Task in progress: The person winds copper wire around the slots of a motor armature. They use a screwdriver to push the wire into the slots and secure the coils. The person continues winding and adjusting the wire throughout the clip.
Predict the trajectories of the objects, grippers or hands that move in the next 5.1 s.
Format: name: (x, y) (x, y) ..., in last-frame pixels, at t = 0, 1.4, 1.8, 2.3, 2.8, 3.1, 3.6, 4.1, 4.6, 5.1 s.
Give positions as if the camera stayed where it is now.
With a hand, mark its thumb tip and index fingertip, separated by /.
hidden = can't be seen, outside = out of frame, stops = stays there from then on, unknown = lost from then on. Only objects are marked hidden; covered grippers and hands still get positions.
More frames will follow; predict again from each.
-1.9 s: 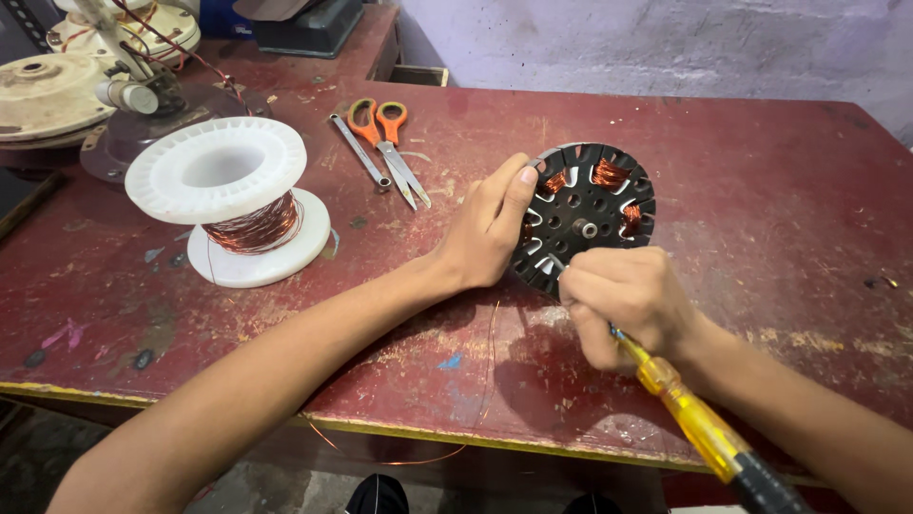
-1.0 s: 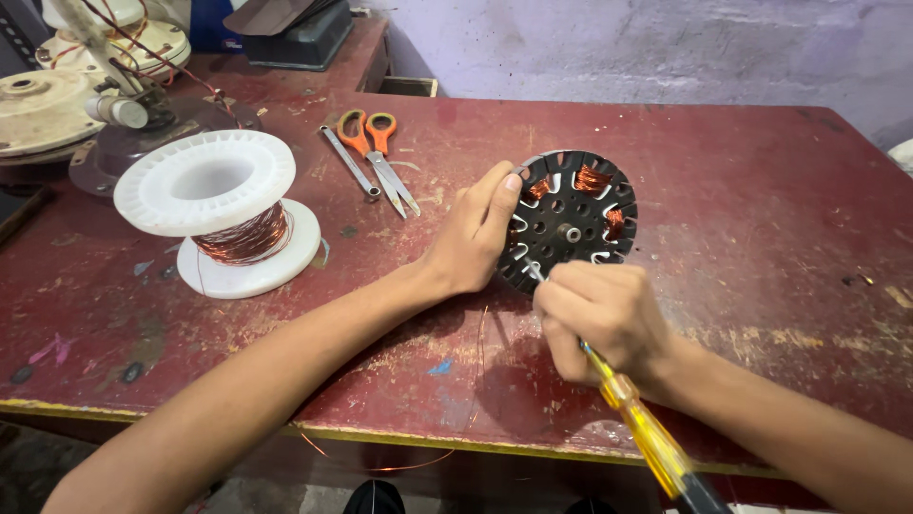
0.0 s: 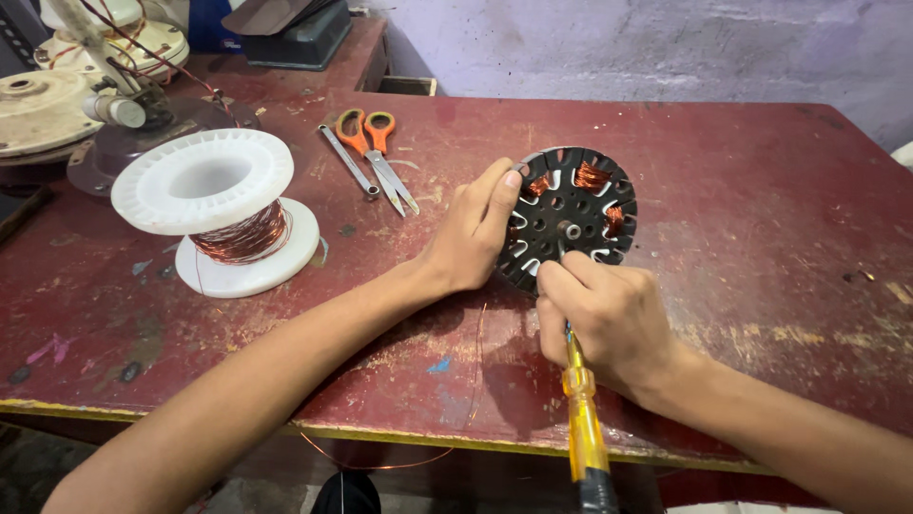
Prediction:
yellow-handled screwdriver: (582, 400) (771, 182) (731, 101) (727, 109) (718, 105) (721, 99) (694, 98) (766, 122) (744, 106) (718, 154)
right hand: (554, 290)/(562, 295) (651, 163)/(637, 149) (613, 171)/(609, 179) (603, 180)/(606, 180) (602, 177)/(606, 184) (604, 176)/(609, 186) (596, 177)/(593, 186) (633, 165)/(633, 172) (630, 176)/(635, 184) (605, 191)/(624, 205)

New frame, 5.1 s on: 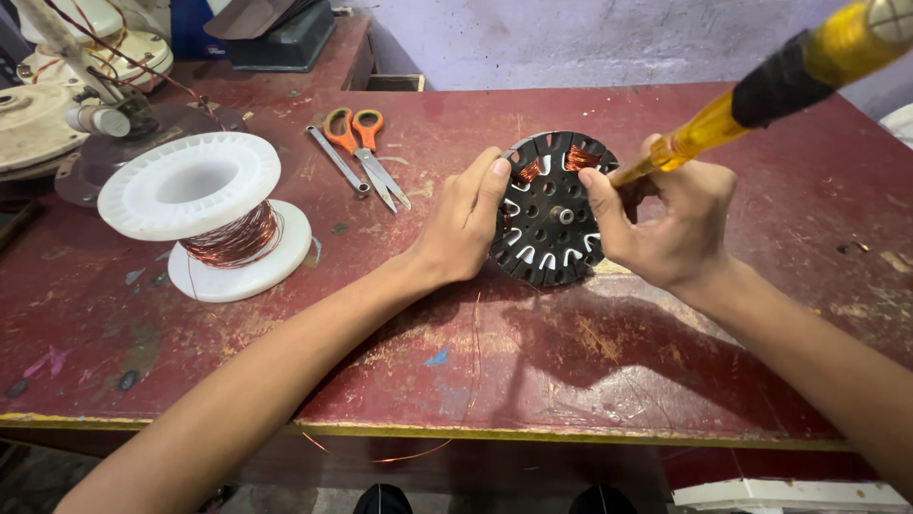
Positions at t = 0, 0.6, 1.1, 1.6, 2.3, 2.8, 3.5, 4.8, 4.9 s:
yellow-handled screwdriver: (706, 131) (771, 79) (777, 61) (755, 98) (729, 115) (676, 120) (654, 145) (694, 217) (680, 231)
right hand: (594, 174)/(614, 188) (640, 132)/(642, 153) (650, 118)/(647, 144) (627, 149)/(629, 177) (613, 160)/(615, 180) (584, 190)/(589, 204) (573, 222)/(597, 226) (556, 230)/(586, 239) (548, 229)/(580, 235)

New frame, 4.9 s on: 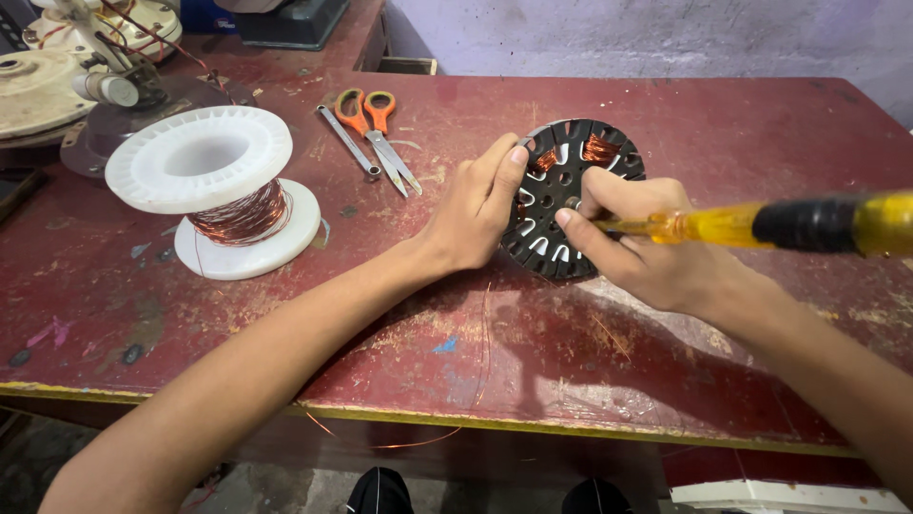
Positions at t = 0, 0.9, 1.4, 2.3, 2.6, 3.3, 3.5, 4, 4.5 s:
yellow-handled screwdriver: (706, 226) (718, 246) (705, 296) (657, 308) (652, 313) (629, 335) (679, 303) (729, 304) (739, 255)
right hand: (567, 219)/(600, 226) (570, 213)/(599, 222) (569, 226)/(601, 235) (567, 230)/(593, 234) (565, 229)/(593, 237) (555, 233)/(587, 240) (559, 234)/(590, 239) (636, 188)/(610, 183) (618, 207)/(607, 205)

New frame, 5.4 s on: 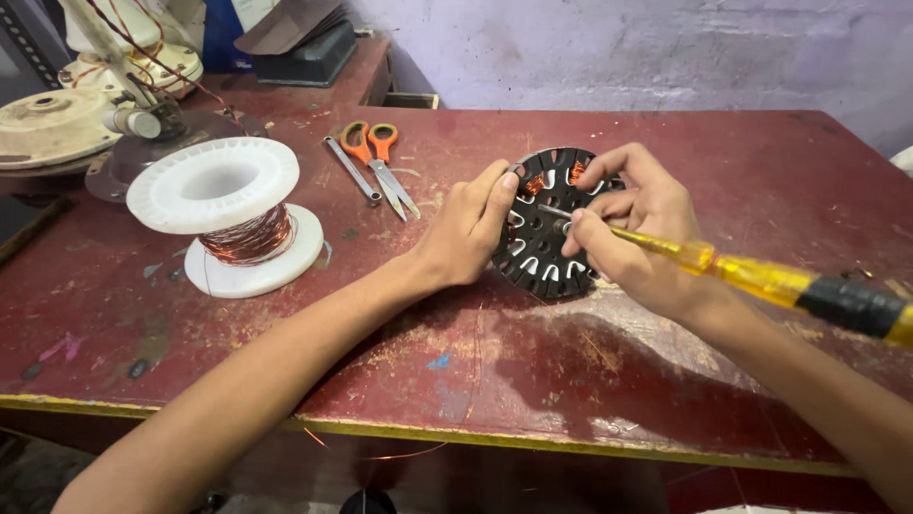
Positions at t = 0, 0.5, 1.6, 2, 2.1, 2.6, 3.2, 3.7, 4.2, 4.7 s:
yellow-handled screwdriver: (713, 264) (688, 306) (690, 289) (712, 278) (701, 275) (712, 267) (703, 269) (711, 260) (719, 266) (699, 256)
right hand: (580, 218)/(586, 192) (569, 250)/(569, 261) (591, 195)/(590, 185) (593, 199)/(579, 190) (596, 197)/(582, 186) (592, 200)/(576, 191) (592, 192)/(579, 177) (600, 180)/(585, 170) (600, 193)/(584, 185) (580, 191)/(562, 174)

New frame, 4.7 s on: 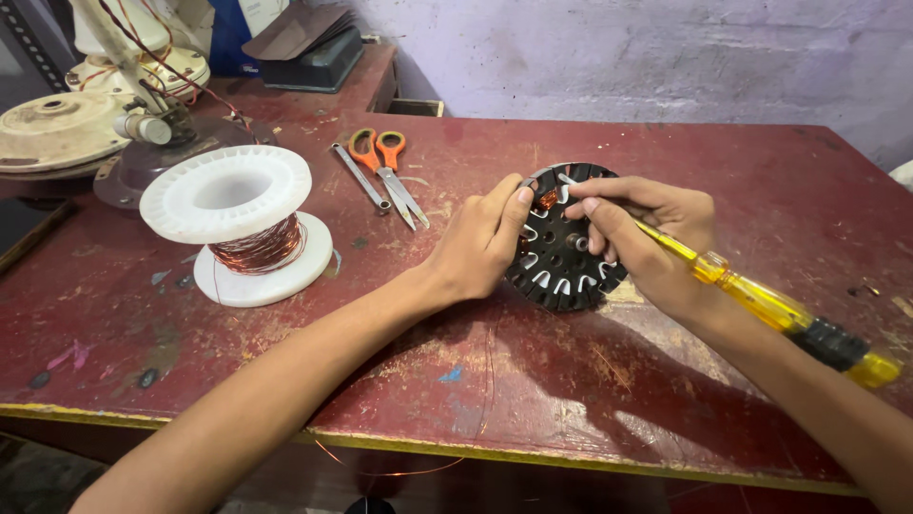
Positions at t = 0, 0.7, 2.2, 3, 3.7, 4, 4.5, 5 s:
black slotted motor armature: (571, 237) (569, 236) (574, 239) (576, 242) (575, 241) (571, 240) (576, 243) (577, 254)
yellow-handled screwdriver: (718, 274) (731, 263) (861, 172) (645, 210) (730, 251) stops
left hand: (523, 189)/(521, 208) (522, 190)/(518, 208) (522, 189)/(523, 207) (534, 198)/(525, 214) (542, 201)/(532, 216) (546, 207)/(538, 212) (538, 220)/(543, 221) (542, 240)/(563, 161)
right hand: (595, 206)/(577, 189) (605, 204)/(579, 199) (730, 154)/(692, 168) (653, 214)/(673, 224) (610, 209)/(596, 203) (607, 200)/(595, 186) (635, 173)/(605, 183) (566, 307)/(582, 199)

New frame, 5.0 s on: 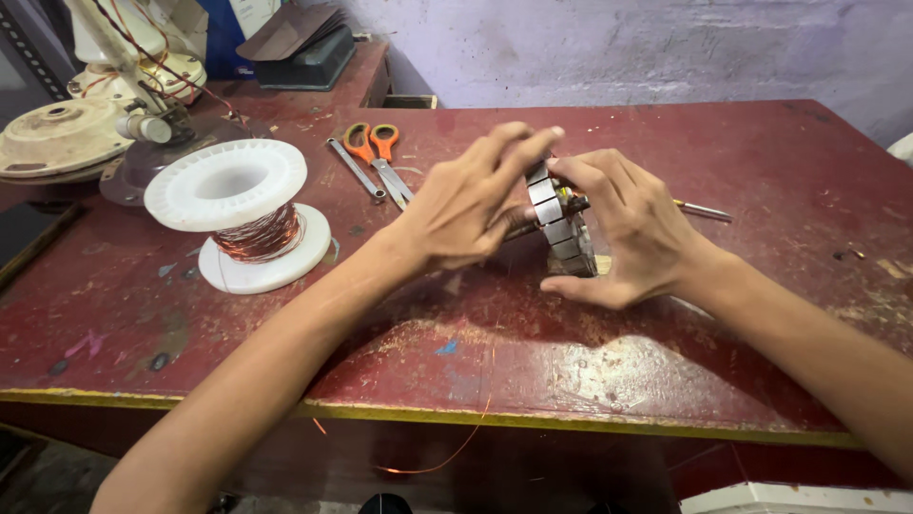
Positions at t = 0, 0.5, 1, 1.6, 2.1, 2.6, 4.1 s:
black slotted motor armature: (559, 221) (555, 193) (570, 185) (576, 180) (568, 180) (574, 186) (575, 184)
loose copper wire strand: (491, 378) (491, 378) (491, 378) (491, 378) (491, 378) (489, 313) (499, 323)
left hand: (526, 210)/(542, 131) (513, 179)/(516, 139) (534, 201)/(526, 155) (526, 192)/(540, 149) (537, 188)/(540, 141) (517, 211)/(537, 152) (542, 206)/(542, 152)
right hand: (550, 273)/(561, 167) (584, 232)/(564, 171) (622, 205)/(606, 186) (575, 197)/(601, 165) (574, 205)/(596, 185) (559, 212)/(580, 150) (560, 202)/(584, 177)

